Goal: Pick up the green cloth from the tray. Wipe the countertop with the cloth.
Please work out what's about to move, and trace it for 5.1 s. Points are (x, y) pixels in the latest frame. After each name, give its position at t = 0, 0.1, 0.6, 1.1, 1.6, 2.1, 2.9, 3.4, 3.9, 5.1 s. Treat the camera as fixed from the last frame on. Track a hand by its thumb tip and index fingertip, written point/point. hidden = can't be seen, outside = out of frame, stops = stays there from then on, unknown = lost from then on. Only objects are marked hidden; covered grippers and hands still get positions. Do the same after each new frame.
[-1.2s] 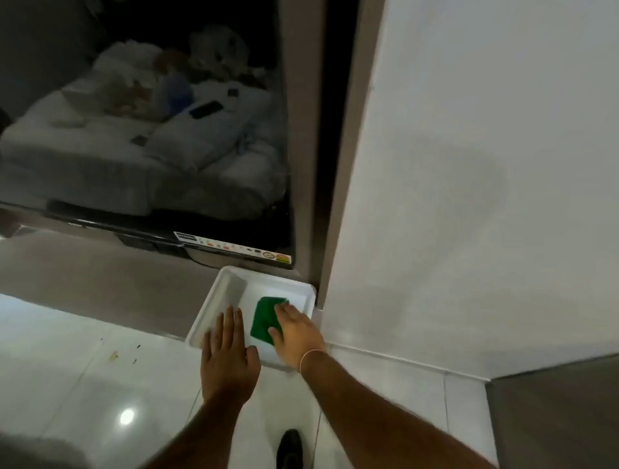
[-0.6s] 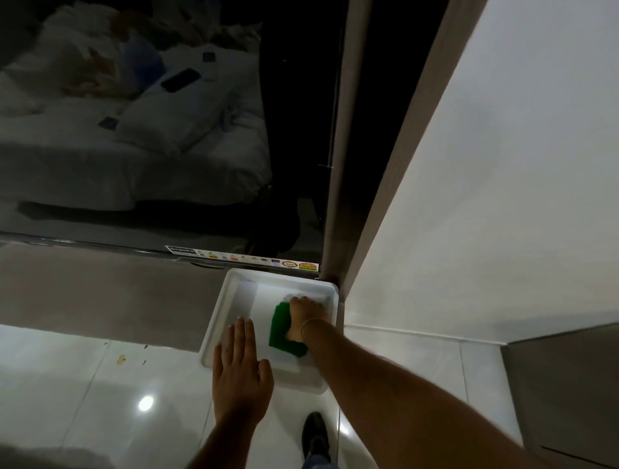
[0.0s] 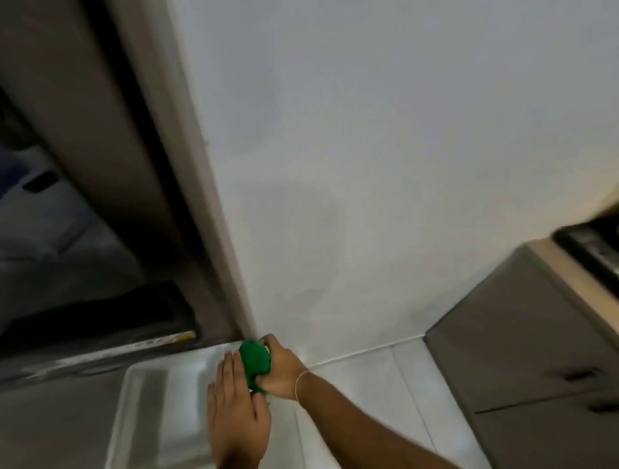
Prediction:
green cloth: (255, 363) (309, 354) outside outside outside outside outside outside outside outside
left hand: (255, 396)/(239, 358) (305, 385)/(294, 344) (592, 409)/(595, 381) outside outside outside outside outside outside outside
right hand: (260, 383)/(260, 352) (310, 374)/(302, 355) outside outside outside outside outside outside outside outside

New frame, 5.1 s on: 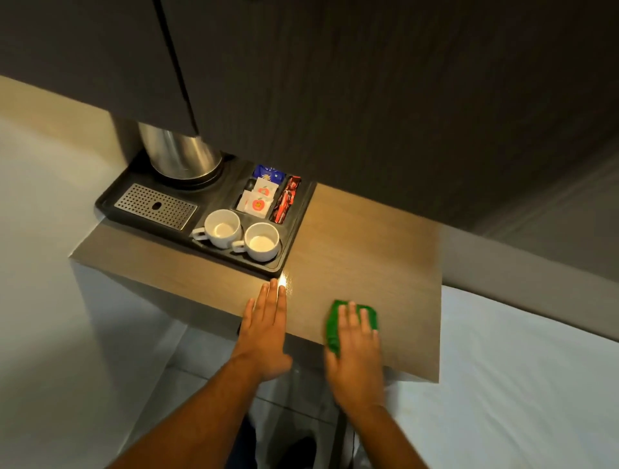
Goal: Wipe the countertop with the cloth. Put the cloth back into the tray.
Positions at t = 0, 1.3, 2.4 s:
green cloth: (349, 325) (190, 354) outside
left hand: (290, 355)/(277, 285) (138, 450)/(103, 393) unknown
right hand: (328, 348)/(344, 307) (201, 374)/(182, 332) outside

